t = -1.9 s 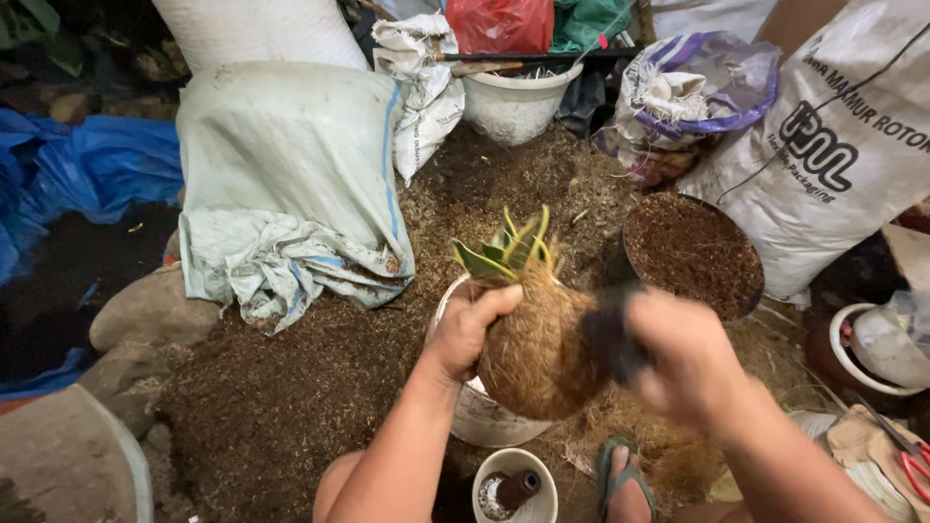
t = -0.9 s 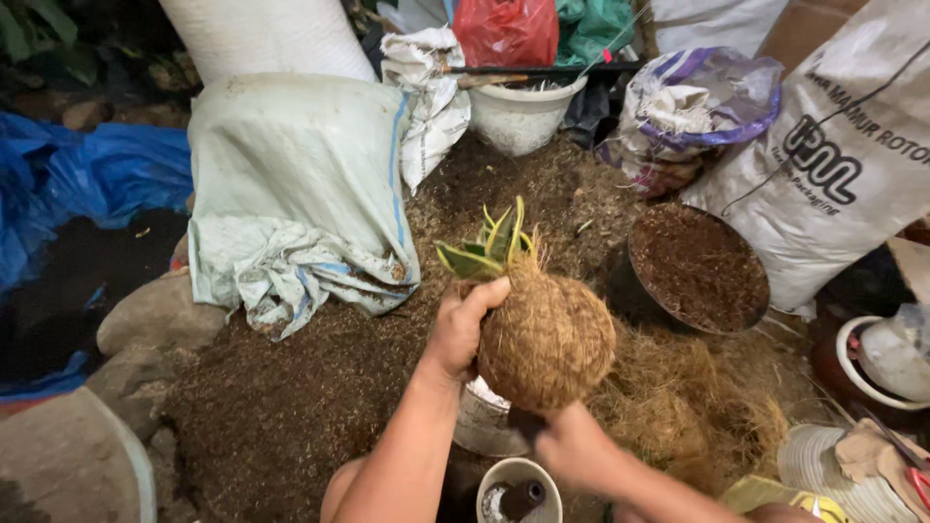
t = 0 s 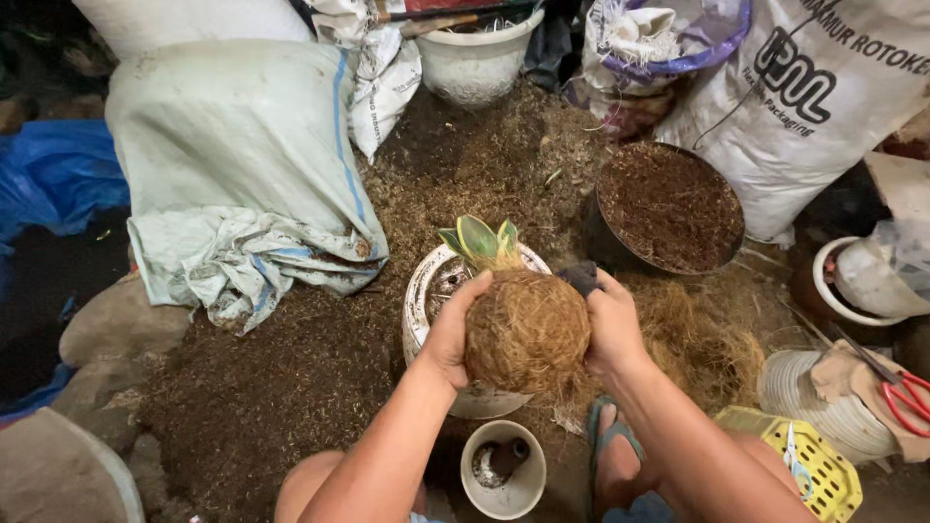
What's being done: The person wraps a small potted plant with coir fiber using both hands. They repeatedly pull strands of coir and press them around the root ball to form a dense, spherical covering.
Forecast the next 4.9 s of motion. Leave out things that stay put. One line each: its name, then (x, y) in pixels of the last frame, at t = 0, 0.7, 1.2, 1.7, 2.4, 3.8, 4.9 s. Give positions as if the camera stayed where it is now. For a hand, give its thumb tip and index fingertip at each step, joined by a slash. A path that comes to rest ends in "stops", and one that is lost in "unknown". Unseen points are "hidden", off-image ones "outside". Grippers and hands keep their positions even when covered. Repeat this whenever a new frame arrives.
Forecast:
coir-wrapped root ball with snake plant: (526, 327) (492, 299) (519, 324) (504, 321) (507, 327) (516, 317) (508, 312)
black thread spool: (578, 278) (520, 422) (558, 256) (579, 331) (586, 320) (573, 347) (545, 409)
left hand: (485, 276)/(525, 286) (439, 249)/(487, 249) (477, 267)/(515, 273) (467, 266)/(507, 272) (473, 270)/(516, 278) (481, 274)/(501, 267) (470, 263)/(506, 271)
right hand: (577, 277)/(566, 275) (531, 430)/(524, 409) (544, 275)/(531, 265) (579, 354)/(573, 325) (590, 332)/(578, 309) (568, 348)/(552, 333) (550, 416)/(540, 409)

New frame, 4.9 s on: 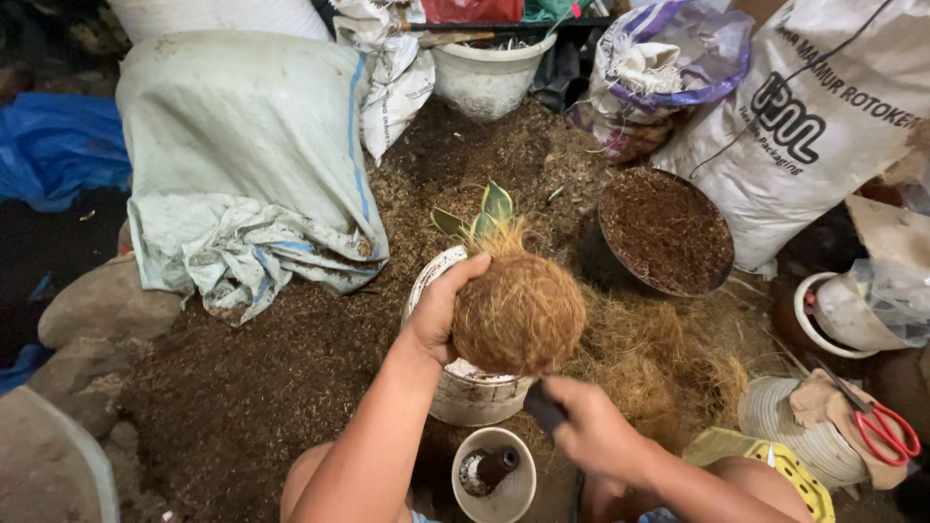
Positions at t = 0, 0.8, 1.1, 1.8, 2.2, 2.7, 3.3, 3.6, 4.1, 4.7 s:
coir-wrapped root ball with snake plant: (517, 309) (508, 312) (532, 328) (531, 330) (528, 326) (502, 284) (538, 318) (534, 328) (510, 312) (527, 323)
black thread spool: (545, 408) (559, 405) (569, 257) (584, 290) (595, 312) (509, 402) (588, 258) (587, 266) (564, 417) (568, 350)
left hand: (484, 259)/(517, 269) (482, 264)/(499, 257) (504, 275)/(524, 273) (508, 283)/(526, 266) (516, 288)/(520, 263) (448, 247)/(485, 240) (482, 271)/(521, 271) (498, 266)/(537, 280) (483, 255)/(514, 265) (500, 264)/(526, 279)
right hand: (549, 415)/(540, 408) (561, 416)/(553, 400) (553, 278)/(545, 267) (525, 318)/(515, 297) (585, 331)/(579, 311) (508, 398)/(506, 393) (592, 252)/(580, 238) (583, 252)/(573, 256) (559, 420)/(563, 412) (534, 346)/(520, 324)

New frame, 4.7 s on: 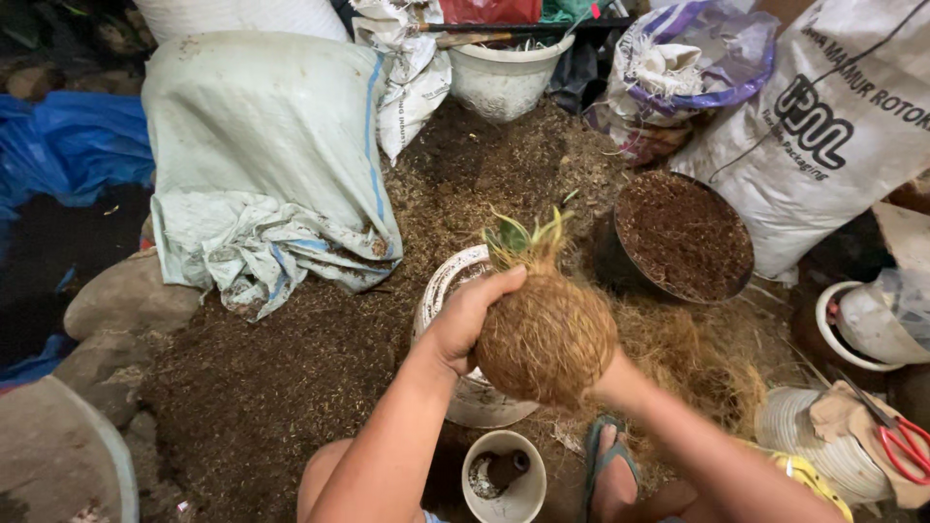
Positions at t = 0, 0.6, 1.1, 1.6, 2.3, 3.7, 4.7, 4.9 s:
coir-wrapped root ball with snake plant: (543, 333) (552, 354) (541, 345) (533, 340) (545, 343) (549, 338) (543, 334) (564, 350)
black thread spool: (584, 361) (590, 290) (608, 381) (570, 430) hidden hidden (590, 349) (610, 267)
left hand: (518, 272)/(543, 288) (530, 286)/(553, 306) (524, 282)/(543, 297) (513, 278)/(538, 286) (522, 282)/(546, 300) (531, 288)/(546, 285) (550, 296)/(525, 286) (548, 306)/(551, 289)
right hand: (549, 355)/(536, 333) (563, 315)/(557, 294) (614, 386)/(602, 367) (558, 429)/(556, 415) (534, 402)/(520, 372) (538, 376)/(525, 356) (597, 354)/(591, 334) (596, 281)/(584, 280)

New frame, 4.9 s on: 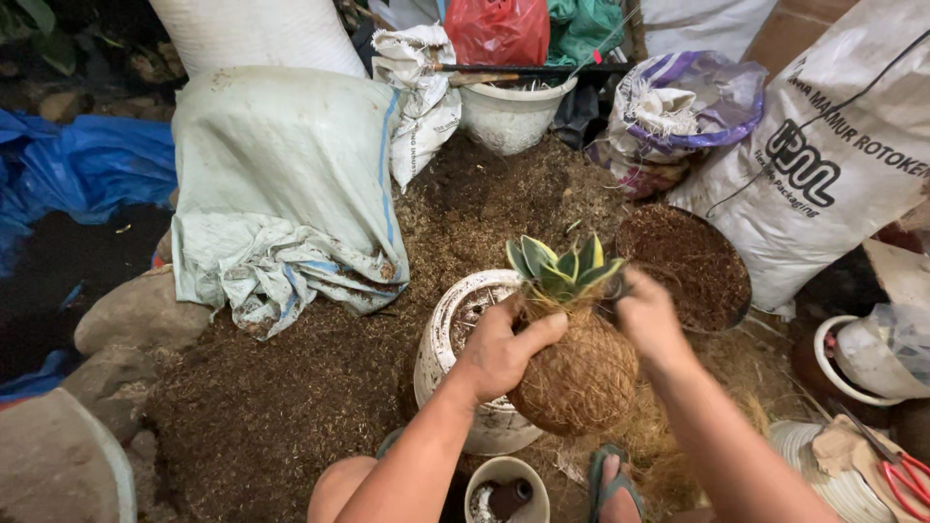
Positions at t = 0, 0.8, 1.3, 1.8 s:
coir-wrapped root ball with snake plant: (573, 363) (598, 375) (597, 385) (547, 331)
black thread spool: (615, 286) (630, 307) (656, 311) (579, 431)
left hand: (557, 320)/(559, 305) (543, 319)/(572, 322) (555, 328)/(592, 335) (502, 291)/(539, 289)
right hand: (601, 299)/(590, 299) (636, 303)/(625, 296) (646, 310)/(632, 308) (571, 435)/(577, 427)

